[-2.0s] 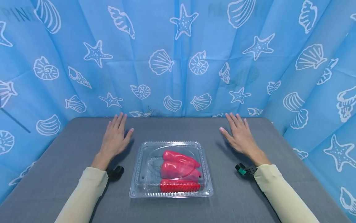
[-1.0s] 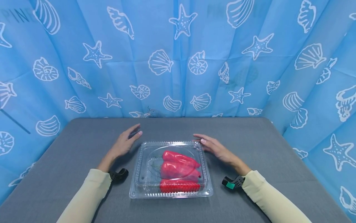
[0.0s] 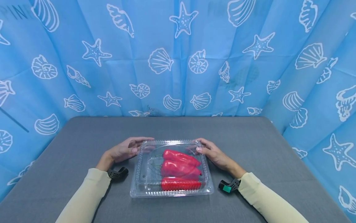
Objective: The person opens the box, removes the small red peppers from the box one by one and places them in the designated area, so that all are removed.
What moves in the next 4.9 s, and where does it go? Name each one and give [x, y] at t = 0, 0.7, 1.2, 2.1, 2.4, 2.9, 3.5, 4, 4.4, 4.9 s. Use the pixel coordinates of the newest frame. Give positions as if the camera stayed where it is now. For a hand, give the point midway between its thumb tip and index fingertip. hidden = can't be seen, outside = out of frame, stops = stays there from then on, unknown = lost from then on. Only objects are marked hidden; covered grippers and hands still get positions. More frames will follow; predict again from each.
clear plastic clamshell box: [172, 167] [172, 161] [171, 158] [171, 158] [169, 156] [167, 148] [166, 143] stops
small red pepper: [180, 157] [181, 152] [180, 149] [179, 149] [178, 147] [175, 139] [172, 134] stops
small red pepper: [179, 168] [180, 163] [179, 159] [179, 159] [178, 157] [175, 148] [173, 143] stops
left hand: [151, 145] [150, 146] [149, 142] [150, 144] [148, 142] [145, 138] stops
right hand: [198, 147] [199, 142] [200, 141] [200, 140] [200, 139] [201, 137] [193, 143] [190, 145] [192, 144] [194, 143]

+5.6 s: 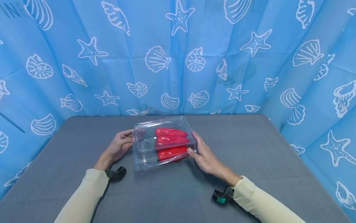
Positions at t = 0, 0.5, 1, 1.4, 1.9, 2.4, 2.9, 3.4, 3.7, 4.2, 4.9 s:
clear plastic clamshell box: [165, 142] [165, 143] [164, 143] [164, 143] [166, 148] [168, 148] stops
small red pepper: [171, 133] [171, 133] [171, 133] [170, 133] [175, 143] [177, 148] [178, 151] stops
small red pepper: [171, 141] [171, 141] [171, 141] [171, 143] [175, 153] [177, 159] [177, 162] stops
left hand: [141, 135] [141, 135] [141, 135] [141, 135] [146, 141] [147, 145] [149, 146] stops
right hand: [194, 140] [194, 140] [195, 139] [195, 137] [200, 129] [201, 127] [200, 130] [201, 131] [200, 132] stops

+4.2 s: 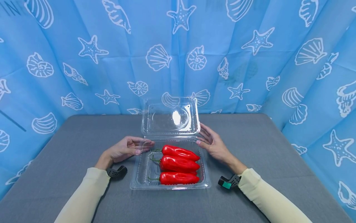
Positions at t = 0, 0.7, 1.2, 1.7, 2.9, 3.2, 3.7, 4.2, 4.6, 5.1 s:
right hand: [202, 133] [201, 133] [201, 134] [200, 135] [192, 143] [188, 153] [185, 159] [181, 161] stops

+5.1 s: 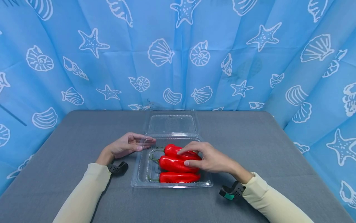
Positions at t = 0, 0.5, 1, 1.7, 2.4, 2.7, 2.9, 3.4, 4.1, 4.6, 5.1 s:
small red pepper: [180, 152] [181, 153] [182, 151] [187, 143] [188, 142] [190, 139] [192, 134] [199, 129] [209, 124] [214, 124] [217, 127]
right hand: [185, 160] [187, 159] [188, 154] [189, 146] [191, 147] [192, 143] [194, 139] [200, 130] [209, 122] [215, 121] [218, 123]

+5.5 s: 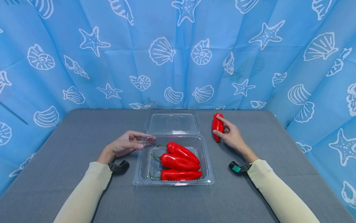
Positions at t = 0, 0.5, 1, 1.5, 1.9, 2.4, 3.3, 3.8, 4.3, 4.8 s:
right hand: [220, 124] [219, 124] [218, 125] [218, 125] [218, 126] [219, 125] [221, 119] [209, 124] [197, 136] [188, 148]

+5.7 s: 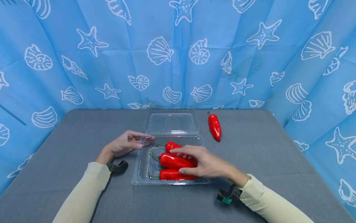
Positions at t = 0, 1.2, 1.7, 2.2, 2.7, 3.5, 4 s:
small red pepper: [177, 162] [177, 157] [178, 154] [179, 151] [183, 144] [186, 140] [191, 135]
right hand: [180, 162] [180, 156] [182, 160] [183, 156] [184, 148] [188, 142] [192, 136]

